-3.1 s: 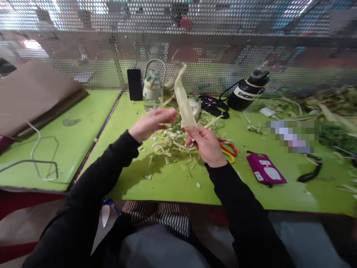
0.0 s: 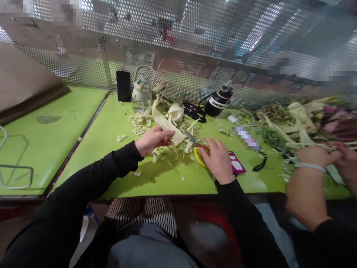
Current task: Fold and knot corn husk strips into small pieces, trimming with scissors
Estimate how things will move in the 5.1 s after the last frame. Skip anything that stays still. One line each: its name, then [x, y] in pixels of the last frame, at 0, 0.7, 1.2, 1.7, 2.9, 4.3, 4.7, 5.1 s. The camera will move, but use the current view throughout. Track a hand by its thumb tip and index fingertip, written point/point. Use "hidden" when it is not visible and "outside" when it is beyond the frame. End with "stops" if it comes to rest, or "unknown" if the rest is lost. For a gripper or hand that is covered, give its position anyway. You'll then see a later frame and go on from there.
long pale corn husk strip: [165, 124] [177, 117] [182, 118] [175, 123] [189, 119] [179, 120] [177, 112] [177, 115]
scissors with red and yellow handles: [197, 147] [207, 149] stops
left hand: [174, 131]/[172, 134] [168, 135]/[172, 129] [177, 137]/[175, 137] [174, 134]/[173, 135] [180, 134]/[172, 134] [175, 136]/[171, 133] stops
right hand: [196, 145]/[198, 139] [176, 136]/[175, 136] [180, 137]/[183, 139] [179, 136]/[180, 135] [179, 139]/[182, 141] [173, 136]/[175, 136] [175, 135]/[178, 140] [176, 135]/[177, 139]

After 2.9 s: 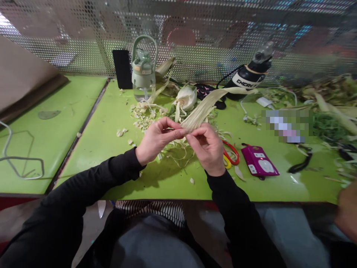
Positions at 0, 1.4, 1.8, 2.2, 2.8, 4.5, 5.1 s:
long pale corn husk strip: [202, 110] [188, 110] [186, 100] [185, 104] [176, 102] [158, 113] [159, 115]
scissors with red and yellow handles: [228, 152] [228, 152] [228, 152] [228, 152] [209, 142] [193, 142] [196, 143]
left hand: [188, 131]/[177, 130] [182, 132]/[177, 127] [181, 131]/[179, 128] [180, 131]/[180, 129] [179, 130]/[176, 130] [169, 113]/[171, 112] [169, 115]/[171, 114]
right hand: [187, 136]/[191, 139] [179, 133]/[182, 132] [182, 131]/[186, 136] [184, 130]/[185, 135] [201, 135]/[201, 128] [186, 146]/[186, 150] [188, 147]/[194, 156]

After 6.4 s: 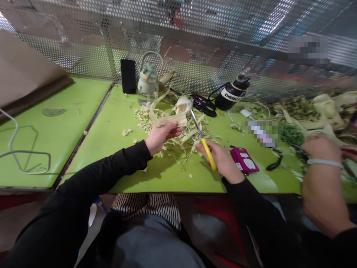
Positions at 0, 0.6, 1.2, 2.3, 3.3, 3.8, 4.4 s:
long pale corn husk strip: [168, 120] [179, 119] [184, 114] [189, 109] [182, 109] [176, 108] [182, 110]
scissors with red and yellow handles: [203, 141] [209, 141] [218, 141] stops
left hand: [176, 122]/[178, 123] [184, 134]/[186, 131] [188, 138]/[186, 126] [183, 130]/[177, 126] [182, 129]/[179, 121] [179, 130]/[178, 127] [186, 132]/[180, 130]
right hand: [192, 145]/[197, 149] [191, 138]/[185, 135] [185, 130]/[186, 130] [183, 131]/[186, 131] [183, 130]/[188, 124] [180, 135]/[187, 125] [183, 131]/[190, 126]

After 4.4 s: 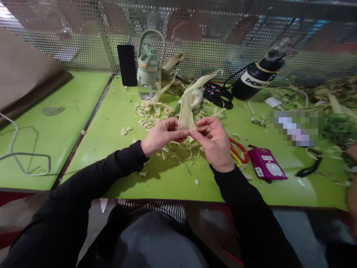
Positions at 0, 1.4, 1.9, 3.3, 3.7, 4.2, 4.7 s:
long pale corn husk strip: [187, 104] [185, 112] [187, 109] [182, 114] [181, 111] [190, 113] [195, 123]
left hand: [191, 133]/[184, 130] [191, 138]/[186, 131] [189, 133]/[185, 132] [185, 136]/[181, 134] [183, 133]/[182, 133] [189, 138]/[182, 134] [189, 138]/[183, 135]
right hand: [188, 131]/[197, 124] [190, 130]/[190, 131] [190, 132]/[191, 132] [186, 135]/[186, 137] [184, 136]/[185, 134] [189, 135]/[191, 137] [186, 136]/[195, 124]

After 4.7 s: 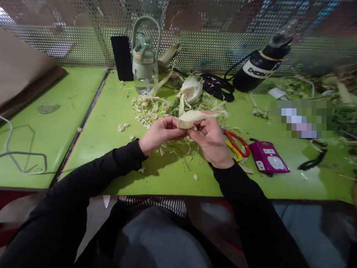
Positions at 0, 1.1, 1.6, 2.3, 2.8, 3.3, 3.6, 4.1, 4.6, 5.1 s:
long pale corn husk strip: [194, 116] [180, 105] [189, 107] [211, 128] [169, 132] [196, 137] [185, 141] [183, 143] [193, 111] [205, 116]
left hand: [187, 132]/[181, 129] [184, 131]/[182, 127] [186, 132]/[182, 131] [188, 133]/[186, 128] [179, 128]/[183, 124] [188, 131]/[183, 127] [186, 131]/[181, 129] [184, 131]/[184, 129] [185, 126]/[183, 127] [182, 133]/[178, 133]
right hand: [184, 130]/[193, 118] [187, 131]/[189, 129] [188, 131]/[195, 130] [191, 127]/[195, 124] [187, 131]/[187, 126] [187, 128]/[190, 126] [183, 130]/[186, 130] [187, 127]/[190, 126] [189, 123]/[190, 127] [189, 121]/[191, 130]

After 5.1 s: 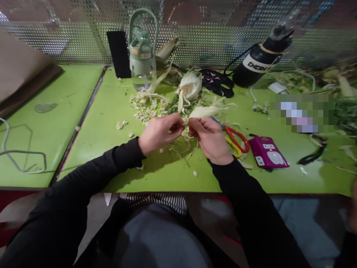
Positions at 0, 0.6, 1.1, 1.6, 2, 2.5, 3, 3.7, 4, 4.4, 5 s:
long pale corn husk strip: [204, 112] [180, 106] [197, 122] [181, 114] [177, 110] [193, 129] [190, 110] [171, 141] [168, 150] [177, 158] [172, 154]
left hand: [181, 129]/[177, 130] [184, 124]/[183, 123] [185, 123]/[181, 125] [183, 129]/[182, 129] [181, 129]/[183, 128] [186, 125]/[180, 125] [180, 126]/[173, 123] [163, 156]/[164, 157] [163, 166]/[163, 166] [163, 172]/[165, 171] [166, 167]/[166, 166]
right hand: [188, 117]/[190, 126] [185, 126]/[188, 117] [190, 121]/[192, 121] [181, 126]/[187, 128] [182, 130]/[185, 121] [187, 122]/[190, 121] [185, 123]/[191, 122] [171, 162]/[179, 150] [173, 170]/[171, 169] [170, 178]/[168, 175] [170, 182]/[169, 177]

